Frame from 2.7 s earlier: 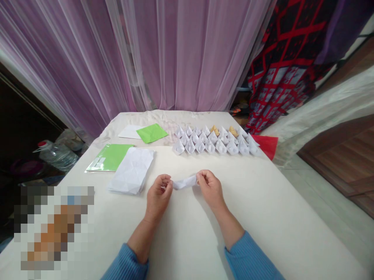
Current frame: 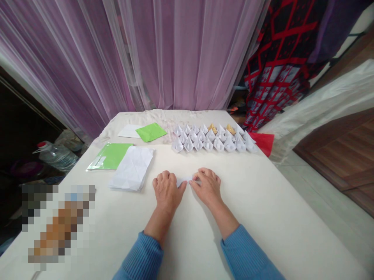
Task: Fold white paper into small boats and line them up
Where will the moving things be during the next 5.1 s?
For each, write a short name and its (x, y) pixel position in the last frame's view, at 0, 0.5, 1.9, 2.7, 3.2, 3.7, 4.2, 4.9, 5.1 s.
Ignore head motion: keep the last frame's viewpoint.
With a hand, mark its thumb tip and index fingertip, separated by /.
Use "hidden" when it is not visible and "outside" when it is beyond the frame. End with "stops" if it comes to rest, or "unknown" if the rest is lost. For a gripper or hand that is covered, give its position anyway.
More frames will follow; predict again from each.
white paper boat: (183, 181) (183, 182) (186, 180) (181, 180) (181, 186) (181, 186) (182, 182) (200, 163) (248, 158)
left hand: (184, 182)/(175, 182) (173, 184)/(169, 186) (176, 184)/(181, 184) (177, 182)/(178, 180) (176, 183)/(175, 189) (173, 184)/(174, 188) (173, 179)/(173, 175) stops
right hand: (192, 181)/(193, 181) (194, 180)/(193, 181) (195, 174)/(192, 174) (187, 179)/(185, 181) (186, 182)/(184, 184) (189, 182)/(187, 185) (188, 178)/(188, 179) (205, 170)/(203, 171) (250, 164)/(249, 162)

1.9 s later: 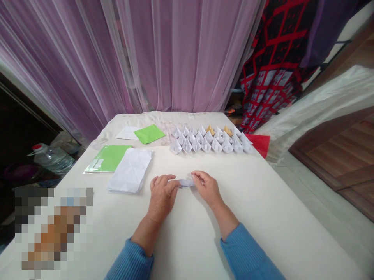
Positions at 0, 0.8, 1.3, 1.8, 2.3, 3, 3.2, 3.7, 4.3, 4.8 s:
white paper boat: (185, 182) (180, 182) (180, 187) (180, 187) (181, 183) (199, 165) (245, 159) (267, 154) (261, 155) (260, 154)
left hand: (175, 186)/(180, 185) (176, 183)/(177, 182) (174, 185)/(174, 190) (172, 186)/(173, 190) (171, 181)/(172, 176) stops
right hand: (194, 176)/(190, 175) (186, 181)/(184, 182) (184, 183)/(183, 186) (187, 184)/(186, 187) (186, 179)/(187, 181) (203, 171)/(201, 172) (248, 165)/(246, 163) (272, 163)/(270, 160) (269, 162)/(266, 159) (267, 161)/(264, 158)

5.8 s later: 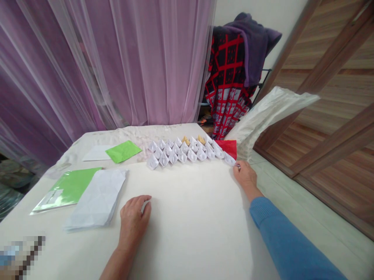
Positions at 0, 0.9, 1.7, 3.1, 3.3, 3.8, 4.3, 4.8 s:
left hand: (147, 202)/(150, 199) (148, 203)/(150, 199) (147, 202)/(151, 199) (147, 203)/(151, 200) (148, 203)/(151, 200) (147, 202)/(151, 199) (147, 201)/(151, 198) (145, 210)/(151, 205)
right hand: (237, 166)/(235, 165) (229, 165)/(232, 160) (231, 164)/(231, 163) (233, 164)/(231, 162) (233, 164)/(231, 162) (232, 164)/(231, 161) (226, 176)/(226, 169) (202, 200)/(197, 192)

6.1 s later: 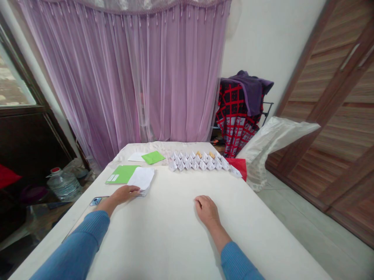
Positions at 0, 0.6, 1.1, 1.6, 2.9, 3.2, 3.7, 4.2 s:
white paper sheet: (141, 179) (141, 180) (149, 183) (181, 192) (191, 188) (186, 191) (183, 201) (182, 199)
white paper sheet: hidden hidden (135, 180) (135, 180) (140, 173) (139, 177) stops
left hand: (139, 191)/(140, 191) (135, 189)/(132, 194) (152, 187)/(153, 189) (169, 207)/(172, 195) (141, 187)/(143, 190) (141, 192)/(147, 190) (172, 217)/(180, 214) unknown
right hand: (199, 201)/(195, 203) (199, 203)/(196, 203) (198, 202)/(195, 195) (198, 206)/(188, 200) (200, 201)/(194, 198) (198, 205)/(193, 201) (197, 216)/(190, 212) (196, 211)/(198, 221)

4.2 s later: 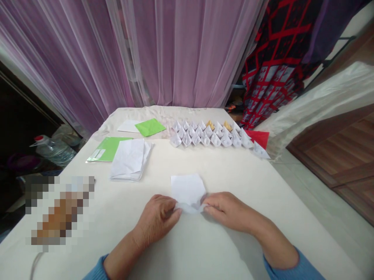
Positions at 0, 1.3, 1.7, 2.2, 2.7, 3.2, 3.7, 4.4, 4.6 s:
white paper sheet: (188, 193) (188, 199) (189, 196) (188, 201) (191, 203) (190, 206) (189, 205) (182, 192) (181, 194)
right hand: (206, 208)/(208, 219) (201, 188)/(201, 196) (200, 189)/(199, 189) (199, 206)/(197, 183) (203, 199)/(204, 187) (201, 202)/(194, 196) (192, 196)/(191, 195) (191, 186)/(192, 181) (191, 186)/(193, 183)

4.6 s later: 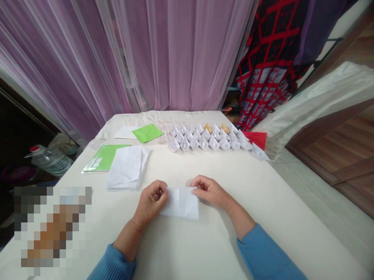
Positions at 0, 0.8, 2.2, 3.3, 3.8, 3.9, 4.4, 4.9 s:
left hand: (166, 192)/(164, 195) (167, 188)/(166, 190) (169, 187)/(167, 195) (168, 188)/(168, 194) (168, 187)/(168, 194) (169, 186)/(168, 192) (169, 189)/(167, 191) (167, 191)/(179, 188)
right hand: (191, 193)/(192, 189) (193, 188)/(192, 185) (193, 184)/(195, 187) (195, 183)/(194, 186) (195, 182)/(192, 185) (194, 183)/(191, 186) (194, 185)/(191, 188) (196, 186)/(192, 181)

